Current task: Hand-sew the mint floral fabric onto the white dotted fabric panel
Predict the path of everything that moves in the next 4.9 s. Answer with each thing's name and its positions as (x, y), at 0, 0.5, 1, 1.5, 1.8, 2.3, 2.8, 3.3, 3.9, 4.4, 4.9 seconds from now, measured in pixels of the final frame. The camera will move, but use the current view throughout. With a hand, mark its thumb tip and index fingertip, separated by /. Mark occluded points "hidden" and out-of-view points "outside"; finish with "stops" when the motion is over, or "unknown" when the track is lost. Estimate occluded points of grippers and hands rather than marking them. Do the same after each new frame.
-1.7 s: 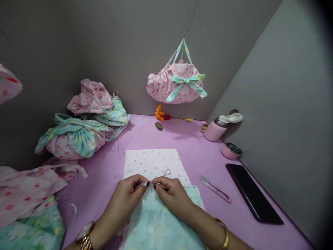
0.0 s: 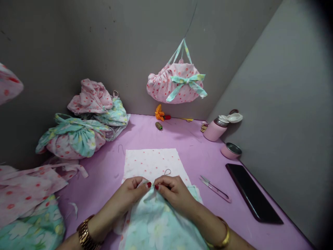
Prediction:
sewing needle with dark thread: (153, 184) (151, 183) (195, 154) (195, 158) (148, 180) (145, 182) (145, 182) (145, 183) (145, 184) (146, 186) (143, 185)
left hand: (153, 183)/(149, 191) (154, 185)/(145, 192) (150, 179)/(148, 189) (148, 180)/(146, 189) (147, 180)/(145, 188) (142, 180)/(143, 187) (142, 181)/(142, 188) (142, 183)/(142, 190) (145, 182)/(142, 190) (147, 185)/(144, 192) (147, 186)/(142, 193)
right hand: (157, 186)/(153, 190) (157, 185)/(151, 184) (195, 152)/(198, 155) (196, 155)/(201, 154) (151, 178)/(150, 182) (151, 186)/(145, 188) (152, 185)/(146, 188) (150, 185)/(144, 188) (150, 186)/(143, 189) (149, 187)/(144, 191) (146, 189)/(143, 193)

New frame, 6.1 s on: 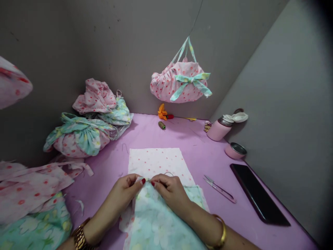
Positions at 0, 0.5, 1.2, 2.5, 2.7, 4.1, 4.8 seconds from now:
sewing needle with dark thread: (149, 181) (149, 182) (149, 184) (149, 185) (149, 185) (201, 156) (147, 182)
left hand: (147, 179)/(145, 187) (147, 179)/(145, 187) (146, 184)/(149, 188) (150, 184)/(144, 191) (151, 185)/(146, 191) (145, 181)/(140, 191) (145, 180)/(141, 188)
right hand: (154, 184)/(148, 187) (154, 186)/(145, 184) (154, 187)/(146, 189) (154, 186)/(147, 187) (154, 186)/(148, 189) (201, 152)/(206, 155) (153, 185)/(146, 186)

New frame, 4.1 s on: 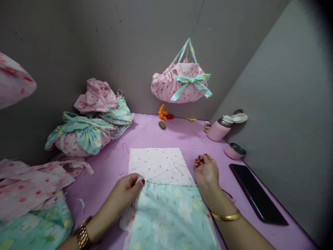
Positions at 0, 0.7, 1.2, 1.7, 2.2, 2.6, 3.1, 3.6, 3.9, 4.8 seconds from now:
sewing needle with dark thread: (201, 156) (148, 181) (148, 181) (147, 181) (148, 183) (149, 183) (150, 182) (154, 182) (183, 154) (149, 179)
left hand: (146, 179)/(140, 189) (146, 178)/(141, 187) (146, 179)/(142, 187) (146, 179)/(143, 187) (148, 181)/(144, 188) (150, 183)/(146, 187) (153, 183)/(147, 190) (150, 184)/(146, 191) (147, 179)/(145, 187) (146, 177)/(144, 184)
right hand: (201, 152)/(206, 155) (154, 184)/(147, 185) (154, 185)/(146, 186) (154, 184)/(146, 185) (152, 185)/(146, 187) (152, 184)/(148, 187) (152, 186)/(149, 185) (158, 179)/(154, 182) (182, 155)/(185, 156) (155, 183)/(147, 183)

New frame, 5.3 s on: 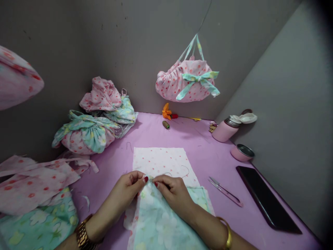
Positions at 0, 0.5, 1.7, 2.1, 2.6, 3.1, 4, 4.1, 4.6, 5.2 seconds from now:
sewing needle with dark thread: (152, 180) (152, 181) (152, 183) (154, 181) (165, 173) (206, 154) (152, 179) stops
left hand: (151, 177)/(148, 184) (151, 181)/(152, 187) (153, 182)/(150, 186) (154, 183)/(151, 188) (152, 181)/(149, 189) (147, 176)/(145, 185) (148, 175)/(147, 183) (148, 176)/(147, 183) (149, 180)/(149, 187) (148, 178)/(146, 187)
right hand: (158, 184)/(149, 181) (157, 183)/(150, 185) (156, 185)/(150, 188) (156, 185)/(153, 182) (167, 173)/(166, 175) (204, 152)/(209, 154) (157, 182)/(152, 186) stops

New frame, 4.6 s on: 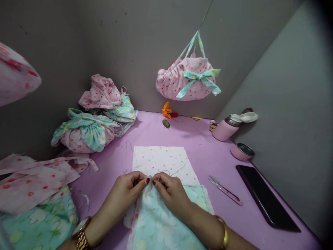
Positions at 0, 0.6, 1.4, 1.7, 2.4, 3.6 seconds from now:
mint floral fabric with dotted backing: (170, 219) (170, 220) (171, 220) (170, 221) (176, 219) (176, 220)
sewing needle with dark thread: (151, 179) (151, 179) (152, 180) (153, 180) (195, 149) (196, 149)
right hand: (156, 181)/(151, 184) (156, 181)/(151, 184) (156, 182)/(150, 184) (158, 181)/(154, 181) (194, 148)/(197, 151) (196, 149)/(198, 150)

